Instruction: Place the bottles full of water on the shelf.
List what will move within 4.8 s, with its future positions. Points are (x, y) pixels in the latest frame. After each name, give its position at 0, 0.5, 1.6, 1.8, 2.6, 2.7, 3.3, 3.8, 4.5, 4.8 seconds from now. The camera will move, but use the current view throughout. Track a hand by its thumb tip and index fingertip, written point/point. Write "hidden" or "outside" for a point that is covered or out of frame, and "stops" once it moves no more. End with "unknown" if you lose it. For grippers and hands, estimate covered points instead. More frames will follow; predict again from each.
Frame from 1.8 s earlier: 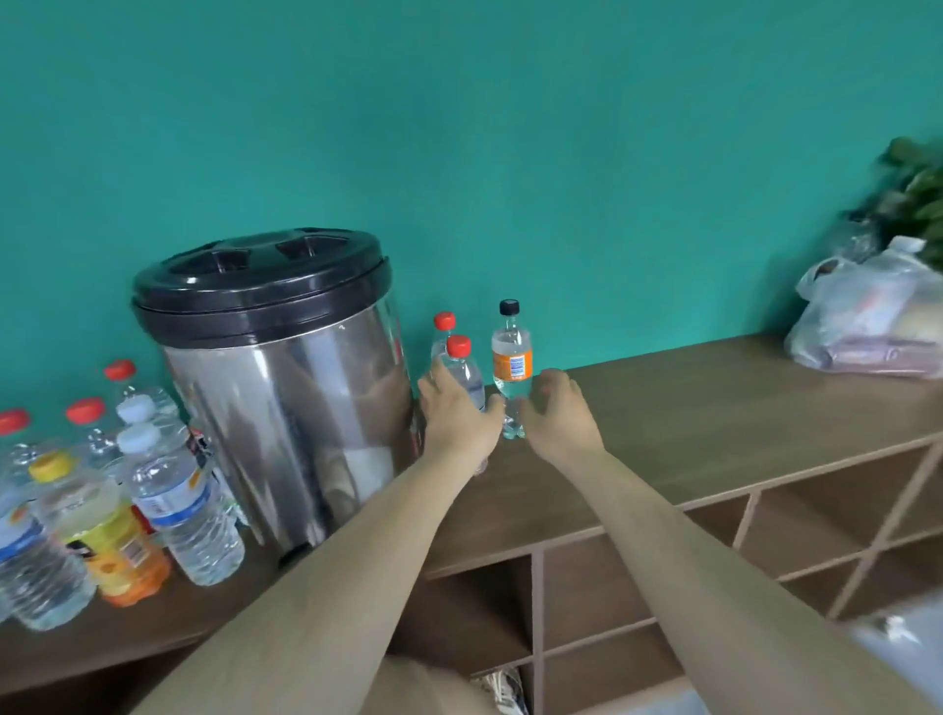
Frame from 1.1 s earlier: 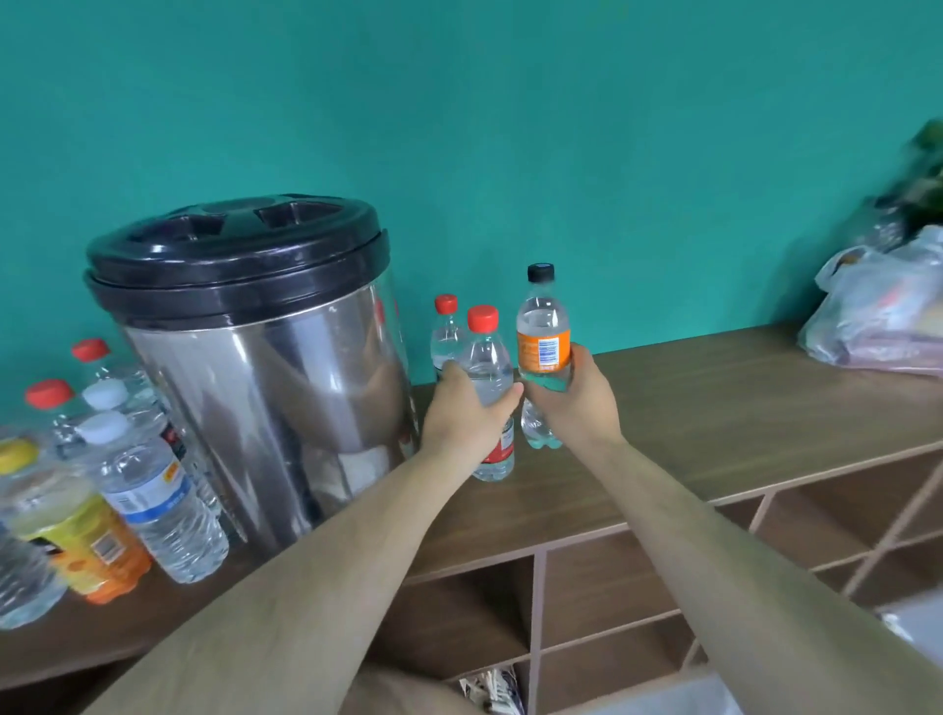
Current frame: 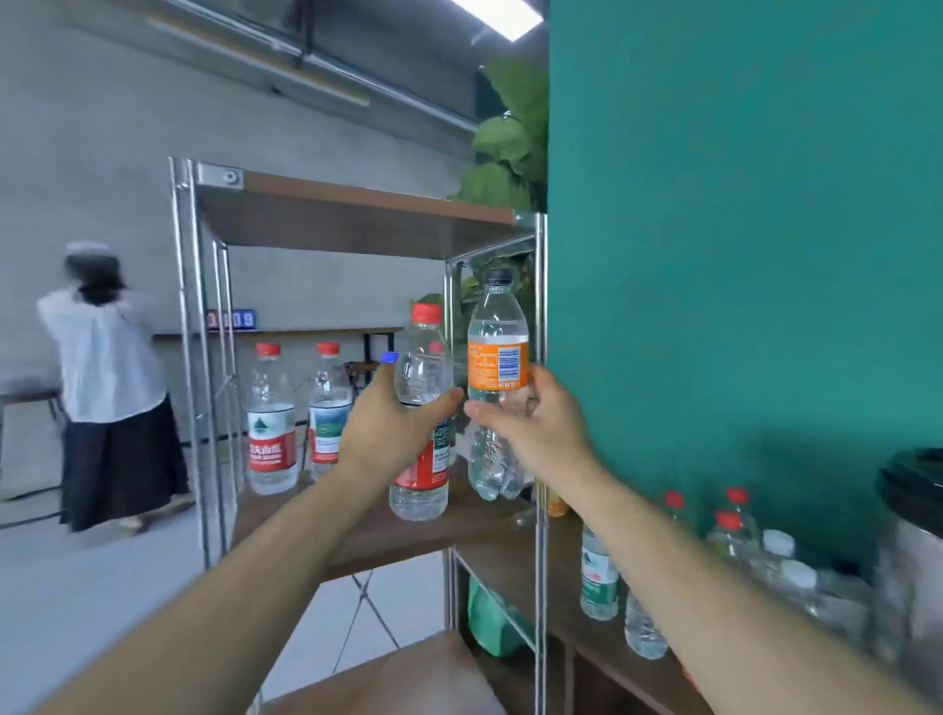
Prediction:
red-capped water bottle: (423, 416) (310, 439) (279, 437) stops
black-capped bottle with orange label: (498, 383) (377, 425) (344, 414) stops
red-capped water bottle: outside outside outside outside outside outside outside outside (882, 661) (736, 513)
white-capped water bottle with blue label: (803, 604) (803, 604) (803, 604) (803, 604) (803, 604) (803, 604) (803, 604) (803, 604) (779, 644) (627, 523)
left hand: (456, 389)/(422, 379) (344, 412)/(285, 389) (445, 485)/(438, 454) (680, 539)/(675, 510) outside outside outside (806, 656)/(774, 596) (812, 653)/(772, 606) (662, 523)/(638, 493)
right hand: (464, 408)/(488, 380) (349, 441)/(374, 412) (463, 464)/(466, 444) (727, 555)/(729, 533) outside outside outside (880, 661)/(937, 639) (827, 656)/(877, 642) (695, 524)/(730, 501)

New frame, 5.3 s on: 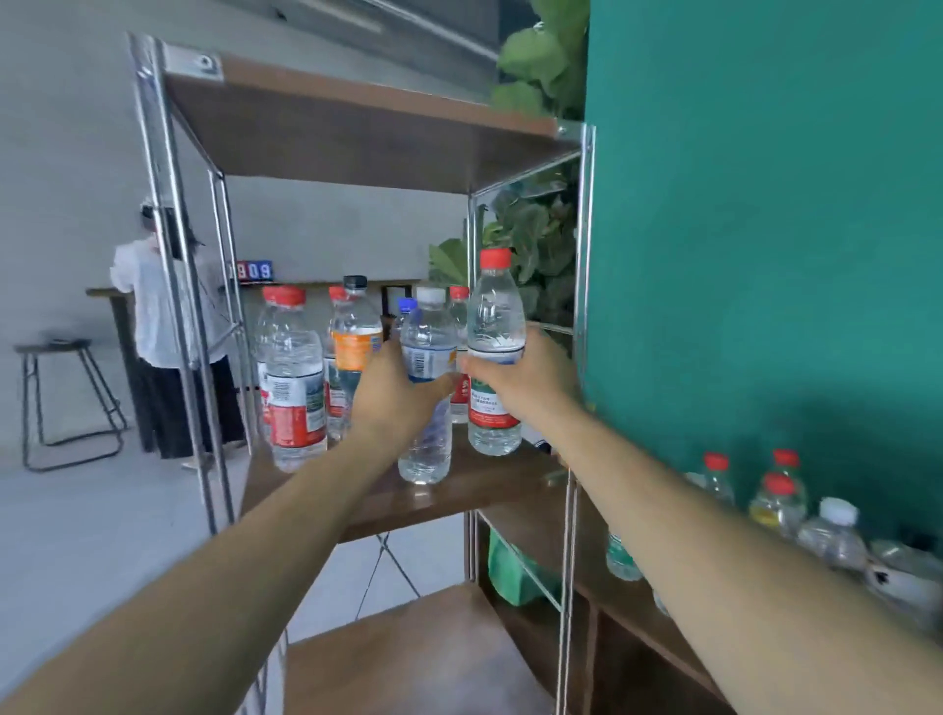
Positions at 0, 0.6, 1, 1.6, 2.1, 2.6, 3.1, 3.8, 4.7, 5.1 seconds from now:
red-capped water bottle: (495, 354) (475, 368) (473, 364) (473, 356) stops
white-capped water bottle with blue label: (427, 386) (424, 364) (420, 358) (423, 380) stops
white-capped water bottle with blue label: (684, 535) (684, 535) (684, 535) (684, 535) (684, 531) (681, 539) (533, 380) (300, 394) (294, 402) (294, 402)
yellow-capped orange juice bottle: (766, 519) (766, 519) (766, 519) (766, 519) (756, 566) (765, 559) (620, 385) (381, 396) (371, 394) (371, 394)
left hand: (455, 371)/(432, 359) (440, 387)/(395, 334) (437, 395)/(392, 332) (631, 521)/(630, 497) (705, 554)/(667, 518) (706, 568)/(666, 537) (562, 409)/(532, 379) (337, 403)/(292, 392) (621, 506)/(604, 467) (685, 504)/(638, 460)
right hand: (454, 357)/(485, 341) (445, 405)/(479, 375) (456, 417)/(484, 386) (647, 518)/(651, 485) (722, 587)/(781, 565) (724, 573)/(759, 579) (571, 418)/(605, 411) (349, 418)/(378, 405) (637, 498)/(646, 469) (717, 514)/(734, 484)

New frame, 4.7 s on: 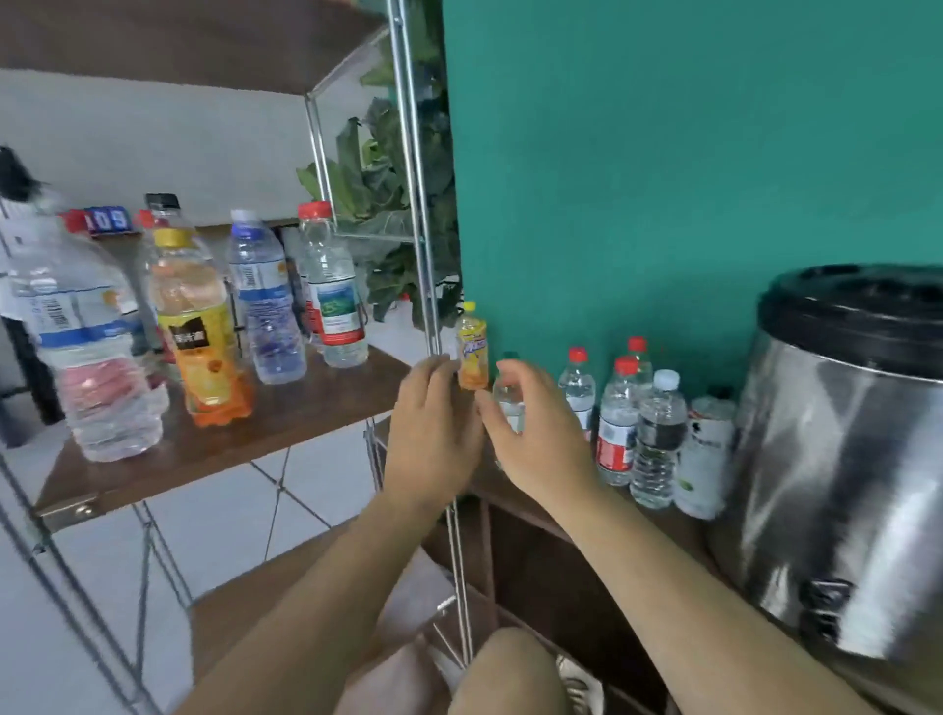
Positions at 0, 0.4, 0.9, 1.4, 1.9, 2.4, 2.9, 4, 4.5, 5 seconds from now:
green-capped water bottle: (508, 405) (508, 405) (513, 397) (504, 371) (293, 305) (287, 299) (285, 328) stops
red-capped water bottle: (578, 398) (578, 398) (569, 410) (557, 353) (373, 295) (351, 302) (354, 309) stops
red-capped water bottle: (619, 423) (619, 423) (619, 423) (619, 423) (619, 423) (619, 423) (619, 423) (619, 419) (607, 435) (372, 553)
white-capped water bottle with black label: (659, 439) (659, 439) (659, 439) (659, 439) (659, 439) (659, 439) (659, 439) (653, 438) (647, 453) (445, 548)
left hand: (473, 404)/(456, 371) (548, 396)/(508, 364) (532, 404)/(500, 397) (531, 365)/(496, 348) (331, 277)/(283, 272) (315, 290)/(228, 240) (318, 307)/(253, 249) (640, 412)/(606, 364) (630, 433)/(600, 413) (399, 543)/(355, 506)
right hand: (482, 393)/(494, 367) (572, 400)/(588, 372) (559, 360)/(573, 360) (523, 274)/(546, 278) (317, 185)/(346, 181) (315, 247)/(323, 199) (335, 277)/(352, 203) (653, 383)/(675, 366) (643, 408)/(650, 389) (427, 492)/(430, 456)

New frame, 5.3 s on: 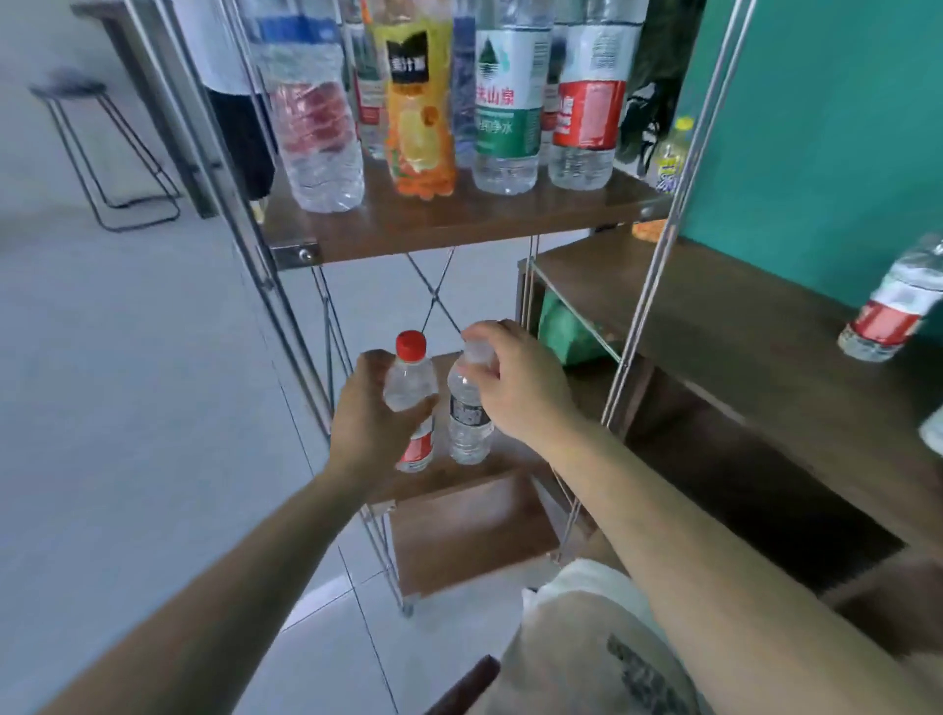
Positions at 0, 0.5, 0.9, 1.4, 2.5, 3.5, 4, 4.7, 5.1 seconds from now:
red-capped water bottle: (411, 402) (385, 399) (381, 394) (412, 388) stops
white-capped water bottle with black label: (471, 405) (446, 398) (465, 408) stops
red-capped water bottle: (899, 302) (899, 302) (899, 302) (899, 302) (885, 298) (501, 378) (494, 377) (502, 401) (502, 401)
black-capped bottle with white label: (933, 427) (933, 427) (933, 427) (933, 427) outside (551, 389) (544, 379) (547, 396) (547, 396)
left hand: (439, 395)/(398, 362) (408, 398)/(371, 372) (415, 391)/(357, 355) (794, 336)/(813, 287) outside (525, 339)/(513, 314) (512, 340)/(502, 315) (530, 360)/(524, 317) (780, 269)/(803, 229)
right hand: (466, 365)/(464, 333) (446, 364)/(444, 339) (458, 361)/(459, 333) (903, 306)/(932, 274) outside (547, 348)/(550, 329) (543, 341)/(549, 325) (548, 333)/(543, 305) (843, 232)/(838, 213)

